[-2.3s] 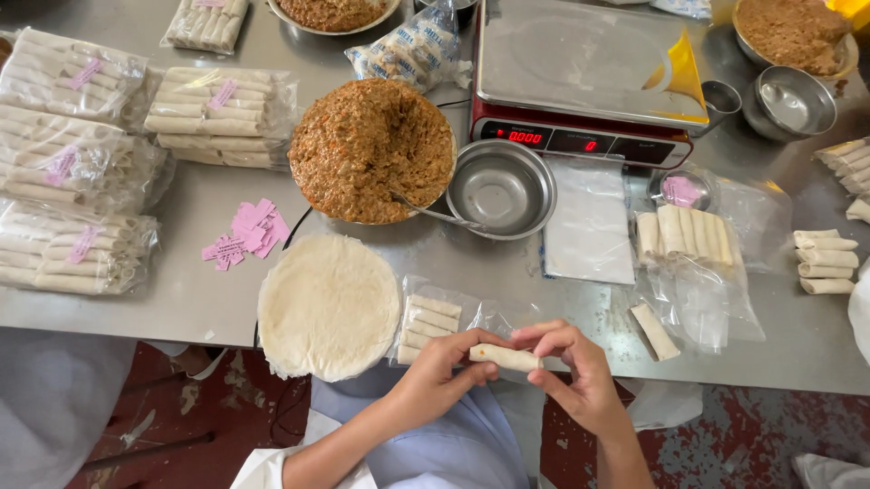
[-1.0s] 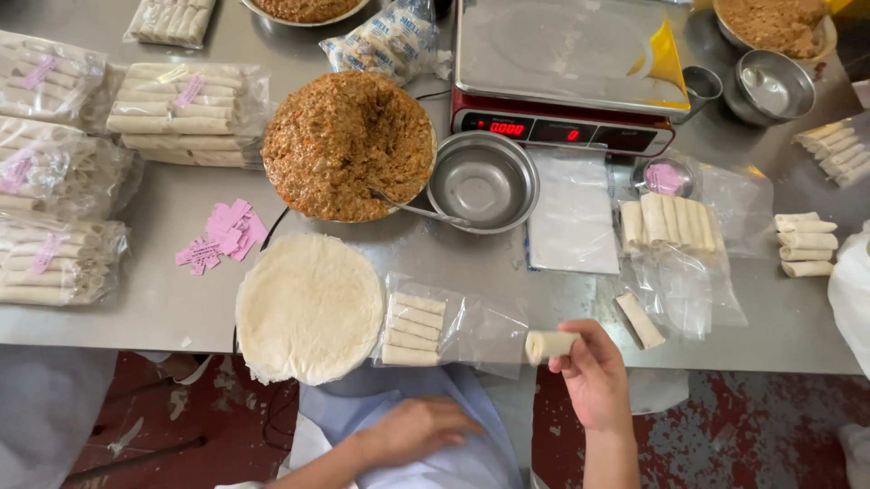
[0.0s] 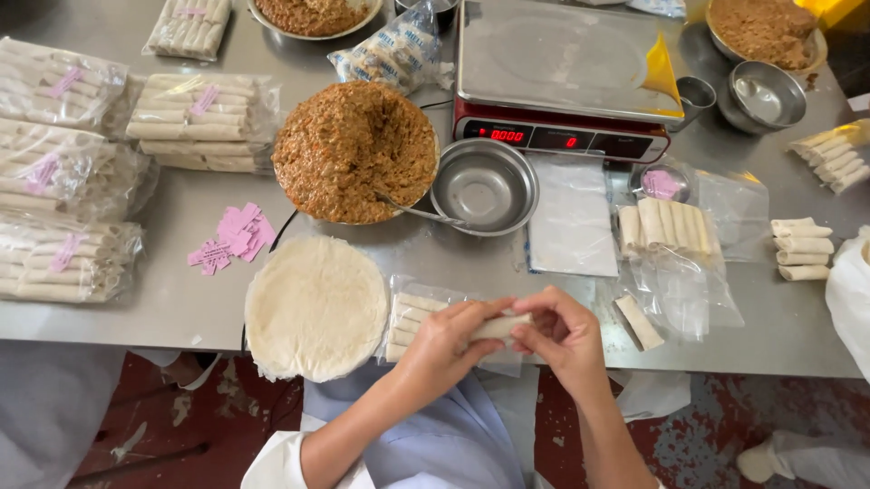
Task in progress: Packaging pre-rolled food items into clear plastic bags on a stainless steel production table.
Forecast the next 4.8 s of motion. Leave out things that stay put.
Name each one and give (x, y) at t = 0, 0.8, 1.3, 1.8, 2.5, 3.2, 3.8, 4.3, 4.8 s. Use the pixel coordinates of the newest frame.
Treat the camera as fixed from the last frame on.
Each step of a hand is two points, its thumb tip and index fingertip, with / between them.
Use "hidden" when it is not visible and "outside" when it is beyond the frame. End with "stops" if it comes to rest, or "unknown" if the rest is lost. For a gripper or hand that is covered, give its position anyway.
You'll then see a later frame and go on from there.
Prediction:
pale spring roll: (499, 326) (468, 302) (475, 310) (479, 323) (471, 326) (489, 327) (529, 233) (518, 200) (555, 244)
left hand: (502, 342)/(512, 304) (458, 308)/(487, 298) (466, 319)/(505, 311) (478, 337)/(495, 314) (468, 336)/(479, 279) (477, 332)/(483, 314) (449, 328)/(440, 281) (393, 342)/(397, 313) (399, 338)/(405, 315)
right hand: (517, 322)/(518, 304) (506, 314)/(495, 272) (509, 327)/(493, 281) (506, 346)/(488, 310) (480, 345)/(479, 311) (500, 345)/(497, 317) (532, 254)/(527, 224) (532, 190)/(520, 198) (565, 244)/(551, 240)

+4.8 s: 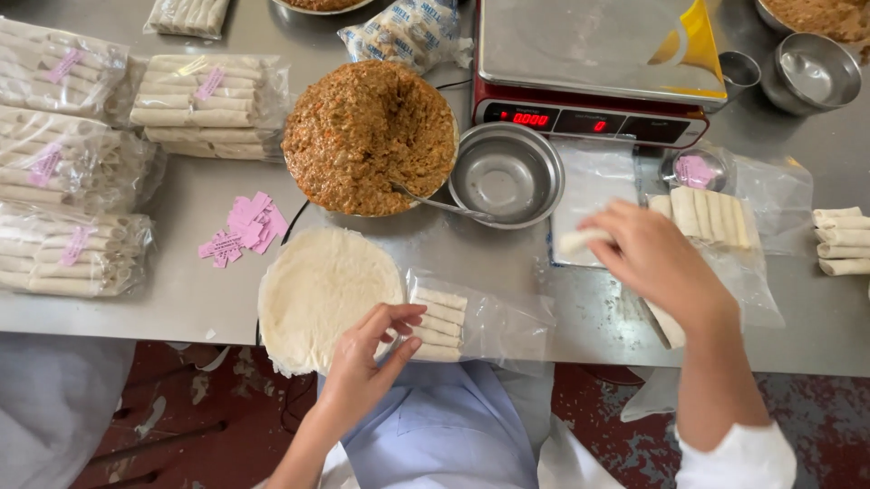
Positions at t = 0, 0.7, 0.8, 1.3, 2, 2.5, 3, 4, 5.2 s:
pale spring roll: (585, 239) (495, 316) (496, 309) hidden hidden hidden hidden hidden hidden
clear plastic bag with a few spring rolls: (469, 323) (467, 347) (465, 347) (460, 339) (470, 343) (477, 331) (473, 326) (622, 306) (552, 76)
left hand: (419, 338)/(425, 313) (508, 286)/(493, 293) (513, 286)/(500, 292) (516, 291)/(516, 288) (451, 287)/(459, 266) (442, 324)/(433, 272) (439, 317)/(432, 266) (426, 341)/(445, 309) (398, 382)/(411, 351)
right hand: (597, 239)/(580, 235) (492, 328)/(492, 307) (494, 322)/(500, 307) (514, 324)/(487, 307) (500, 358)/(473, 324) (505, 358)/(479, 307) (507, 359)/(483, 297) (636, 285)/(605, 226) (598, 98)/(589, 82)

